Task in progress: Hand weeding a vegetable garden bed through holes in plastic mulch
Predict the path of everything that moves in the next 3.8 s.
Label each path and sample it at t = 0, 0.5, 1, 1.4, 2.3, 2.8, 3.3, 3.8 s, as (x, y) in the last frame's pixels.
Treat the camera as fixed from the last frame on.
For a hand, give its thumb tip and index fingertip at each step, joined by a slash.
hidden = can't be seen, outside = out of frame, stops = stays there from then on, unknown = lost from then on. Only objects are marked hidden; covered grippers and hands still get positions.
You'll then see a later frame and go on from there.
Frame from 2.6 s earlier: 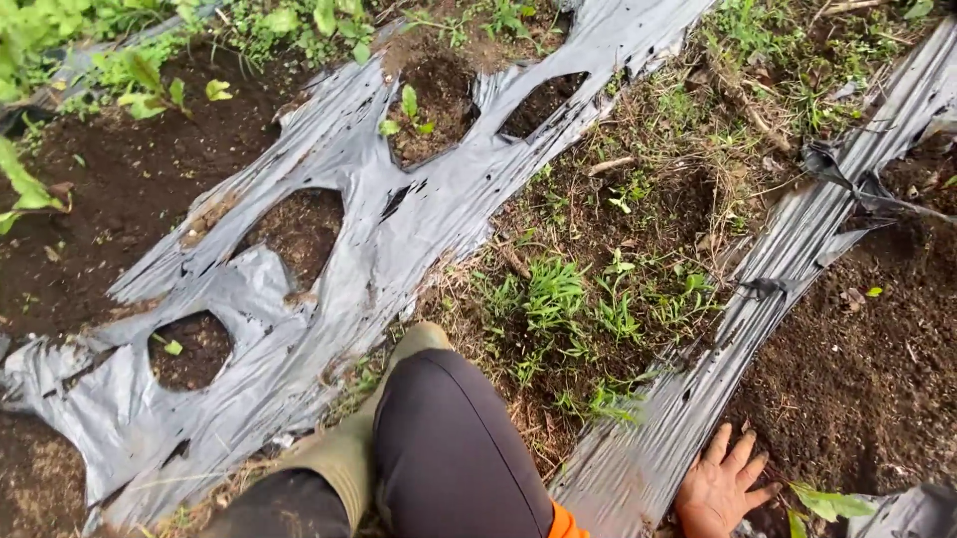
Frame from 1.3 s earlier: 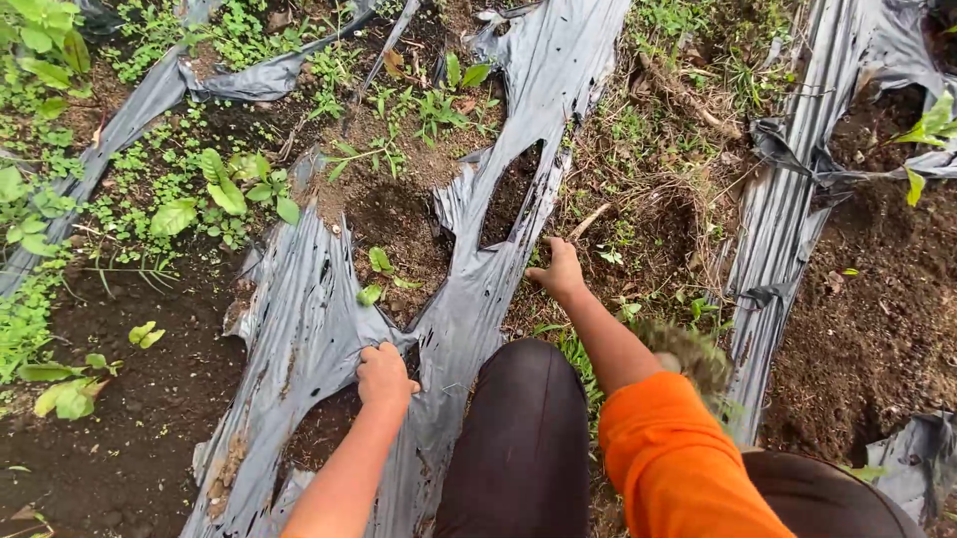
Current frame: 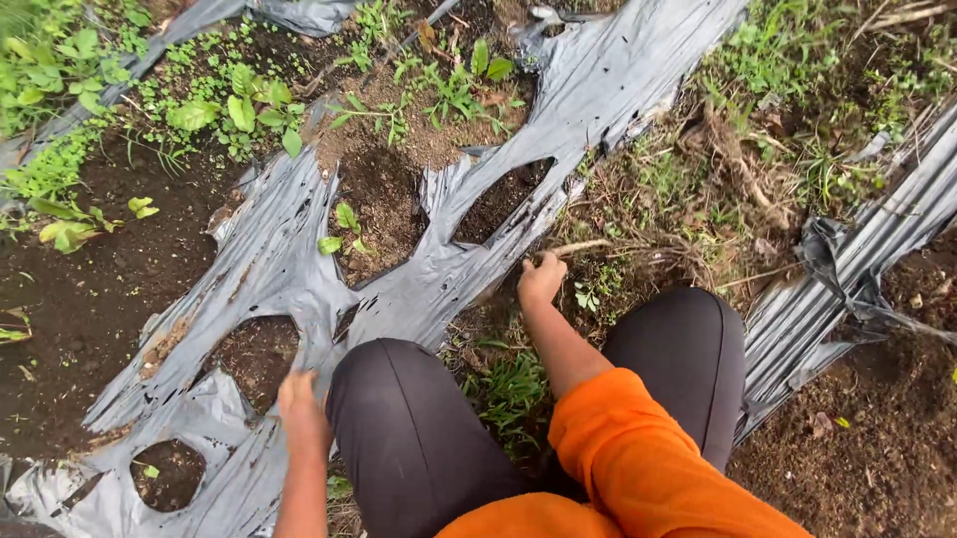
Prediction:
right hand: (519, 269)/(530, 268) (576, 236)/(575, 236) (655, 246)/(672, 228) (635, 217)/(646, 203) (676, 188)/(710, 168) (624, 179)/(643, 163) (589, 170)/(596, 168) (590, 133)/(600, 101)

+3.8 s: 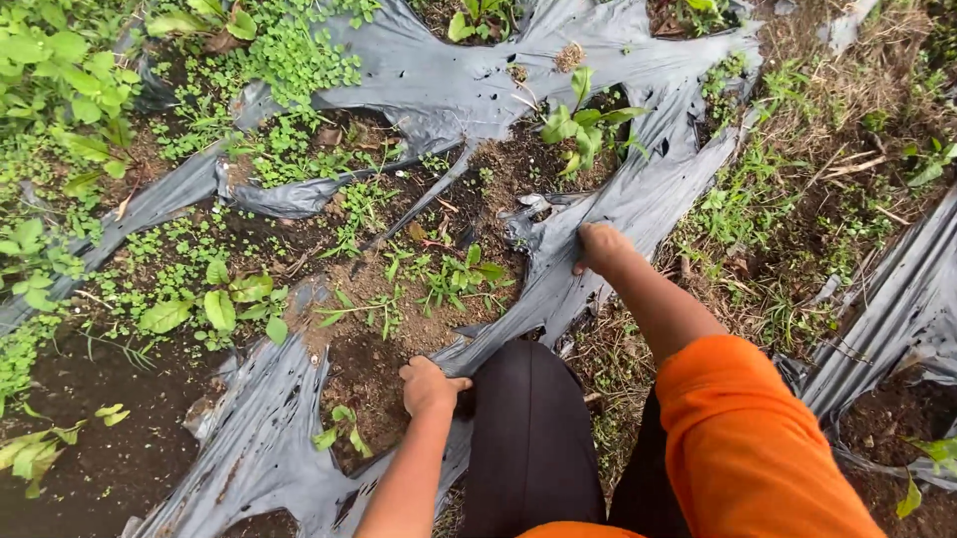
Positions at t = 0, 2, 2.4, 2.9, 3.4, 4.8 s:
left hand: (468, 379)/(417, 367) (455, 387)/(438, 382) (459, 383)/(434, 377) (453, 384)/(418, 373) (456, 385)/(423, 375) outside

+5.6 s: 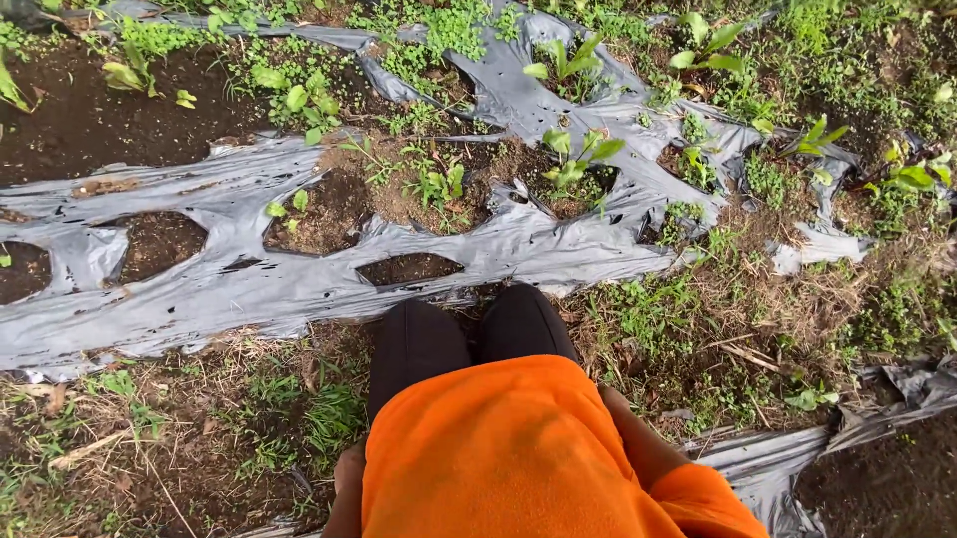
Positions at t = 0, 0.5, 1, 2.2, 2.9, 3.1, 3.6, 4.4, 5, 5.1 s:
bunch of narrow-leaved green weeds: (419, 120) (419, 120) (419, 120) (419, 120) (419, 120) (419, 120) (419, 120) (432, 107) (409, 99) (427, 102)
small clump of weeds with soil: hidden hidden hidden hidden (500, 116) (503, 121) (499, 131) stops
left hand: (365, 456)/(370, 457) (363, 402)/(357, 390) (395, 258)/(359, 237) (398, 263)/(364, 234) (399, 263)/(366, 234) (397, 261)/(364, 232) (415, 129)/(410, 117) (427, 115)/(425, 113) (408, 109)/(409, 108) (428, 115)/(422, 110)
right hand: (596, 402)/(592, 402) (545, 250)/(551, 241) (500, 172)/(510, 146) (483, 133)/(483, 130) (490, 121)/(494, 119) (493, 125)/(496, 123) (489, 136)/(490, 134) stops

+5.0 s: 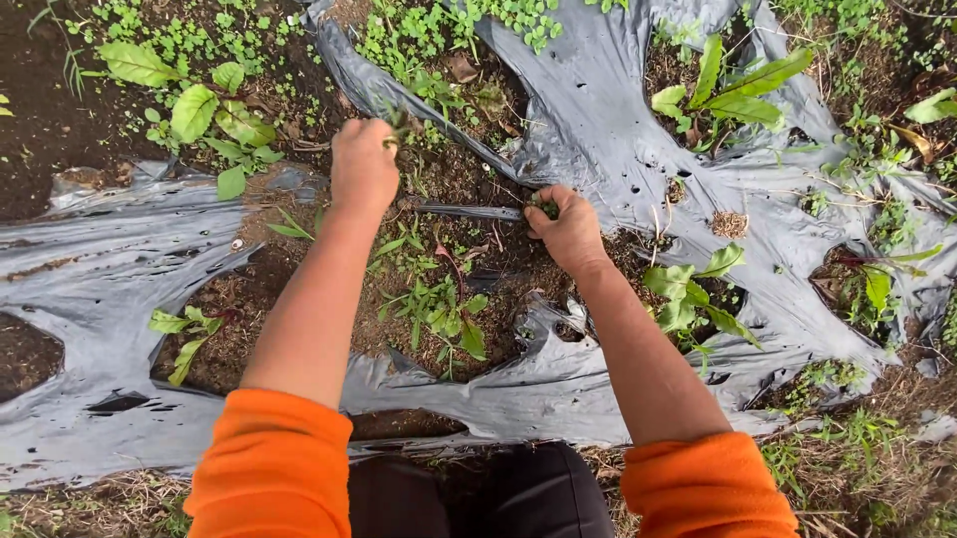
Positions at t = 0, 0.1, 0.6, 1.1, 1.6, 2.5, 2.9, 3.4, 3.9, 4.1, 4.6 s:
bunch of narrow-leaved green weeds: (395, 129) (429, 127) (370, 137) (421, 155) (379, 133) (424, 171) (397, 160) (265, 408) (293, 388) (311, 314) (343, 260)
small clump of weeds with soil: (544, 208) (543, 209) (544, 208) (546, 206) (543, 205) (541, 202) (537, 203) (550, 236) (486, 229) (472, 227) (404, 223)
left hand: (392, 144)/(394, 140) (428, 150)/(419, 137) (365, 158)/(377, 155) (414, 181)/(403, 163) (401, 145)/(403, 144) (439, 187)/(404, 187) (407, 182)/(400, 208) (277, 395)/(285, 379) (312, 397)/(314, 381) (337, 324)/(318, 307) (356, 279)/(351, 275)
right hand: (526, 212)/(529, 206) (527, 212)/(529, 207) (530, 212)/(532, 206) (529, 211)/(532, 205) (530, 207)/(533, 201) (527, 211)/(533, 203) (528, 207)/(533, 200) (529, 235)/(533, 230) (478, 240)/(479, 237) (468, 235)/(472, 223) (414, 229)/(409, 221)

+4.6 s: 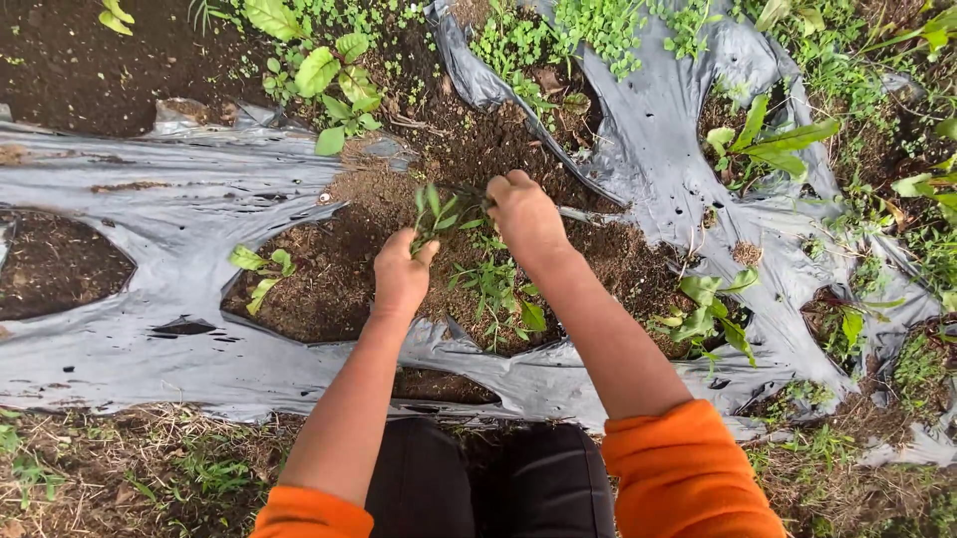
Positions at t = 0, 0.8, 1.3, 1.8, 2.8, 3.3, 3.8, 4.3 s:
bunch of narrow-leaved green weeds: (425, 224) (488, 232) (451, 223) (428, 279) (360, 330) (426, 248) (512, 278) (381, 262)
small clump of weeds with soil: (489, 200) (559, 230) (535, 210) (586, 233) (499, 331) (479, 316) (518, 368) (484, 302)
left hand: (434, 243)/(427, 240) (483, 242)/(486, 222) (460, 246)/(450, 238) (423, 292)/(431, 269) (376, 339)/(373, 333) (433, 268)/(429, 253) (490, 278)/(503, 267) (407, 276)/(400, 274)
right hand: (497, 207)/(494, 199) (556, 241)/(549, 221) (522, 224)/(524, 204) (562, 237)/(564, 229) (484, 340)/(492, 324) (458, 322)/(466, 311) (498, 363)/(500, 354) (478, 304)/(489, 292)

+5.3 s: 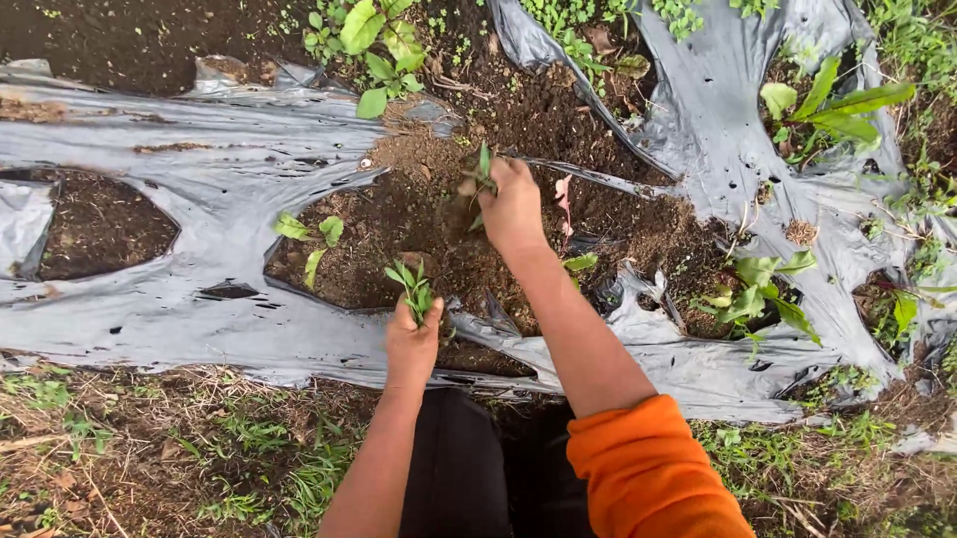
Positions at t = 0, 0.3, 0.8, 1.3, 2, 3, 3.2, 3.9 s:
bunch of narrow-leaved green weeds: (414, 290) (410, 306) (427, 253) (535, 217) (518, 280) (563, 333) (515, 296) (550, 218)
small clump of weeds with soil: (481, 173) (460, 127) (504, 286) (523, 271) (600, 286) (595, 283) (646, 217) (583, 205)
left hand: (436, 300)/(426, 294) (428, 313)/(422, 311) (444, 264)/(438, 256) (516, 232)/(521, 213) (507, 294)/(510, 265) (543, 329)/(554, 312) (517, 305)/(521, 289) (532, 217)/(534, 202)
right hand: (484, 197)/(479, 182) (456, 154)/(458, 134) (485, 293)/(489, 274) (505, 275)/(519, 254) (574, 292)/(584, 284) (593, 291)/(596, 276) (626, 236)/(642, 229) (570, 222)/(574, 202)

